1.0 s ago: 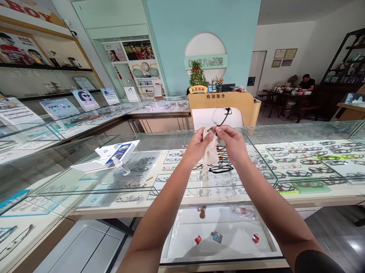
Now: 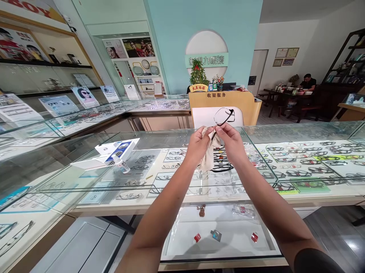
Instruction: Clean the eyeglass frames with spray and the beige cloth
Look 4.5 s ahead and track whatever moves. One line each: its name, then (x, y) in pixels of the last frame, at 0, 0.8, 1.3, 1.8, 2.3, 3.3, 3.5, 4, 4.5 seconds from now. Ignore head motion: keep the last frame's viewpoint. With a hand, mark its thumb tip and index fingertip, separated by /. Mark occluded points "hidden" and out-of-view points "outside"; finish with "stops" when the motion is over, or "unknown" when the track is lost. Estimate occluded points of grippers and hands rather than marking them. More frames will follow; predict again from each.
black-framed eyeglasses: (218, 125) (219, 125) (222, 126) (219, 126) (230, 123) (221, 137) (220, 136) (216, 123) (210, 119)
beige cleaning cloth: (208, 151) (210, 148) (213, 155) (211, 152) (198, 146) (199, 140) (198, 137) (188, 129) (179, 127)
left hand: (214, 127)/(215, 133) (217, 129)/(216, 134) (220, 136)/(220, 137) (211, 127)/(213, 134) (199, 126)/(194, 135) (219, 148)/(210, 124) (219, 146)/(211, 123) (210, 133)/(197, 112) (202, 126)/(188, 112)
right hand: (216, 127)/(218, 133) (217, 126)/(219, 133) (221, 125)/(222, 131) (217, 127)/(219, 134) (231, 121)/(232, 128) (227, 137)/(228, 145) (226, 134)/(227, 145) (230, 122)/(229, 122) (223, 129)/(229, 116)

